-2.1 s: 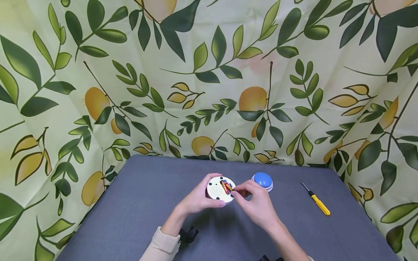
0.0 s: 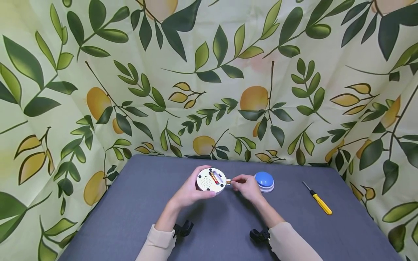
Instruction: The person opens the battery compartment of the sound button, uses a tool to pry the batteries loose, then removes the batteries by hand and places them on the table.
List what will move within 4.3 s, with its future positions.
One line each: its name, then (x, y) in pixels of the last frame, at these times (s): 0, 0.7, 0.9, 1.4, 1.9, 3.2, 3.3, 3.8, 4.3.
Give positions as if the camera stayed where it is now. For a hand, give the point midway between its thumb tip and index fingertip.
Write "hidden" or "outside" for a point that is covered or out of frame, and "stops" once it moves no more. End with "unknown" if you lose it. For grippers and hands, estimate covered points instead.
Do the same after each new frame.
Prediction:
red and black battery: (214, 178) (213, 178) (213, 178) (214, 178) (216, 179) (220, 181) (220, 181) (223, 179) (232, 177)
right hand: (234, 184) (231, 187) (231, 187) (232, 174) (229, 169) (220, 176) (222, 175) (229, 177) (239, 179)

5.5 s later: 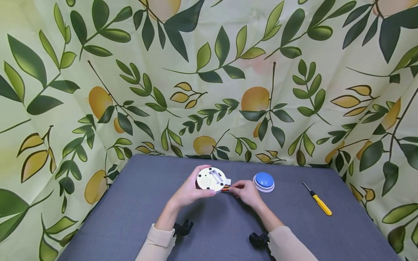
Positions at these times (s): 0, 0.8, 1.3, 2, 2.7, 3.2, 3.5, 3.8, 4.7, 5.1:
right hand: (232, 191) (231, 191) (233, 183) (220, 183) (214, 179) (212, 182) (211, 184) (213, 185) (240, 181) (260, 179)

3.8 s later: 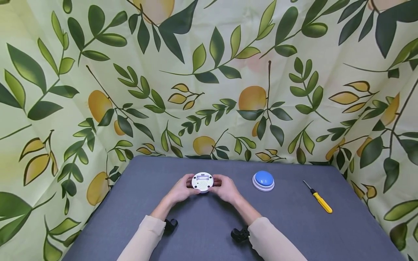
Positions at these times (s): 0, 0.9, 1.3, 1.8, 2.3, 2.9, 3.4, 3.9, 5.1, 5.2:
blue and white sound button: (263, 181) (263, 181) (263, 181) (263, 181) (263, 180) (263, 180) (261, 179) (256, 179) (231, 187) (230, 186)
left hand: (198, 185) (218, 174) (238, 176) (255, 176) (257, 177) (262, 181) (261, 178) (255, 179) (227, 187) (226, 183)
right hand: (212, 184) (238, 180) (258, 178) (274, 177) (271, 178) (271, 181) (270, 179) (265, 180) (237, 187) (236, 187)

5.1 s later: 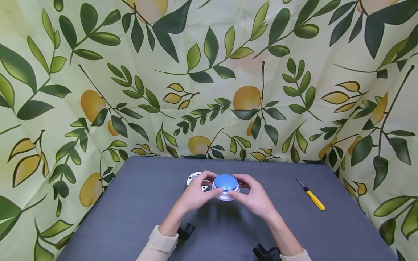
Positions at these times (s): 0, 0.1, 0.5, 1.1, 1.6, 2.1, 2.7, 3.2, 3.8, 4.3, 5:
left hand: (222, 186) (220, 183) (219, 177) (221, 179) (221, 179) (223, 181) (228, 182) (231, 185) (230, 185) (233, 188) (233, 189)
right hand: (232, 186) (231, 186) (231, 183) (234, 178) (234, 179) (234, 179) (236, 178) (233, 183) (236, 178) (233, 182) (233, 183)

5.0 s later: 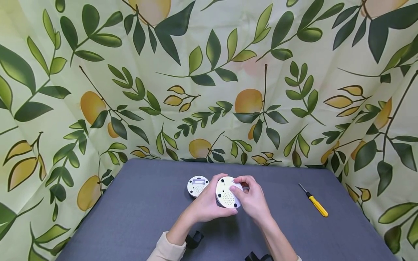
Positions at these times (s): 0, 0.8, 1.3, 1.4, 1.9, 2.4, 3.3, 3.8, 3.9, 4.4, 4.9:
blue and white sound button: (229, 192) (228, 190) (227, 189) (226, 189) (224, 187) (223, 186) (220, 183) stops
white battery cover: (235, 186) (234, 183) (230, 182) (232, 180) (238, 175) (244, 171) (249, 184) stops
left hand: (235, 194) (233, 191) (231, 190) (230, 190) (228, 188) (228, 187) (224, 184) (224, 185) unknown
right hand: (235, 187) (235, 185) (236, 183) (238, 181) (246, 175) (251, 171) (254, 183) (253, 186) (253, 186) (261, 184) (276, 189)

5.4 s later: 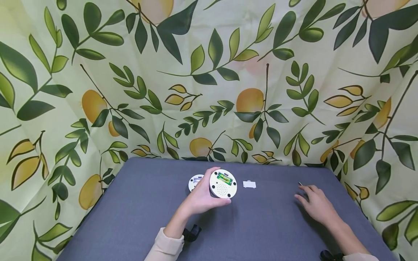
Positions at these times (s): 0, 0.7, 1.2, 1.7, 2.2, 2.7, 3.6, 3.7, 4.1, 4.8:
yellow-handled screwdriver: (301, 185) (314, 199) (310, 197) (300, 194) (288, 190) (277, 186) (266, 173) (267, 172) (274, 168) (265, 174)
right hand: (301, 194) (319, 204) (318, 201) (306, 196) (293, 192) (281, 186) (270, 177) (269, 176) (270, 178) (268, 180)

